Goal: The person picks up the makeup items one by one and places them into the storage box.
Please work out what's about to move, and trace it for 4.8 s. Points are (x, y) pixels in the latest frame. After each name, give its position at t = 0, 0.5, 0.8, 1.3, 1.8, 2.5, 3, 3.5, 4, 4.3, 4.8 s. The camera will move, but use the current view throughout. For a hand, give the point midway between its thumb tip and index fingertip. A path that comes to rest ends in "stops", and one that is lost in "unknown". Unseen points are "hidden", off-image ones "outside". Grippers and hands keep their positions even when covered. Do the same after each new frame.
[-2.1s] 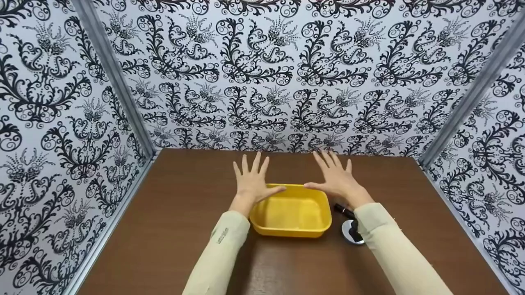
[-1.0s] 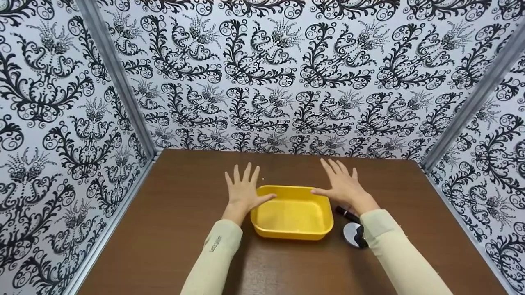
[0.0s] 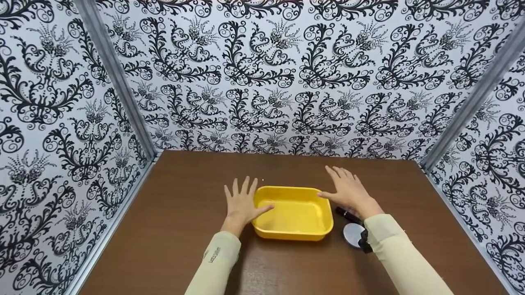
right hand: (323, 181) (329, 184) (334, 186) (345, 196) (359, 209) (371, 219) (375, 223) stops

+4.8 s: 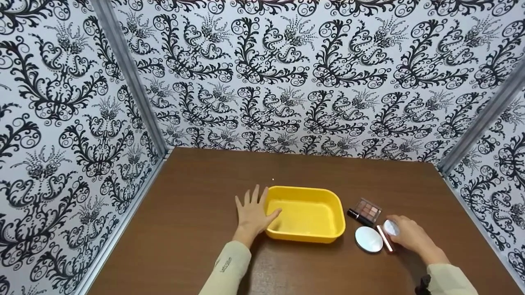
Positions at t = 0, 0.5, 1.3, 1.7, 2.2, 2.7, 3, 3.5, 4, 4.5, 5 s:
small jar with white lid: (391, 228) (392, 228) (394, 218) (391, 214) (384, 206) (376, 200) (370, 197) (354, 194) (339, 192) (324, 190) (308, 191)
right hand: (391, 230) (392, 231) (393, 220) (388, 215) (382, 208) (374, 201) (368, 197) (352, 194) (337, 192) (322, 191) (307, 193)

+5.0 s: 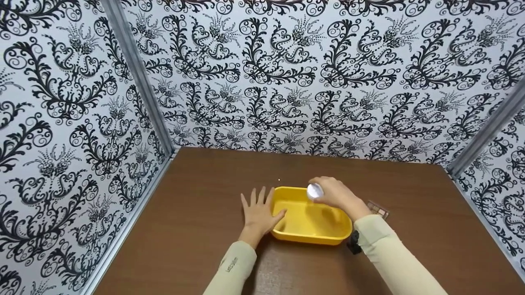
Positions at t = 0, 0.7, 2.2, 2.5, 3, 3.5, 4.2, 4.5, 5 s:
small jar with white lid: (315, 192) (296, 197) (281, 206) stops
right hand: (313, 194) (294, 199) (285, 208) (285, 208) (287, 207) (300, 208) (317, 217) (324, 221) (343, 222)

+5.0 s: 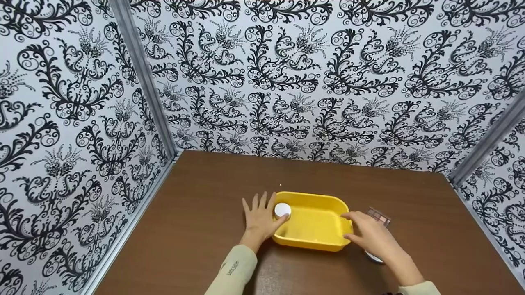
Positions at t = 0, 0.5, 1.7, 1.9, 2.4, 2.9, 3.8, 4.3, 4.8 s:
right hand: (344, 228) (362, 232) (373, 249) (372, 249) (371, 248) (372, 250) (374, 249) (376, 246) (377, 237)

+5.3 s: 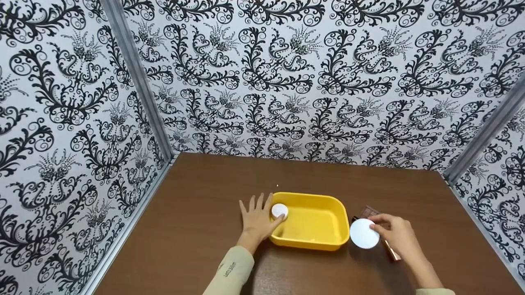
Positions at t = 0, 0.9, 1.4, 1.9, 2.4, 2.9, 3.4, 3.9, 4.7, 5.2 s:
round white compact: (364, 234) (332, 224) (309, 227) (297, 230) (291, 231) (283, 230) stops
right hand: (371, 225) (340, 217) (319, 222) (307, 225) (301, 229) (295, 231) (298, 228) (311, 222) (343, 207) (358, 212)

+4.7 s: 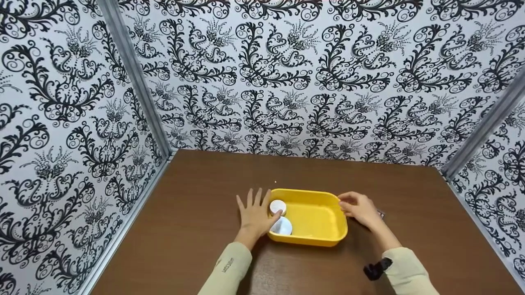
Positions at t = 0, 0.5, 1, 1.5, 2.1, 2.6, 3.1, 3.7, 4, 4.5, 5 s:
black lipstick tube: (363, 222) (363, 222) (363, 222) (363, 222) (361, 222) (358, 222) (354, 212) (338, 197) (322, 196) (306, 199) (297, 204)
right hand: (340, 203) (355, 208) (365, 212) (365, 218) (361, 224) (359, 224) (355, 214) (341, 197) (323, 194) (307, 198) (298, 204)

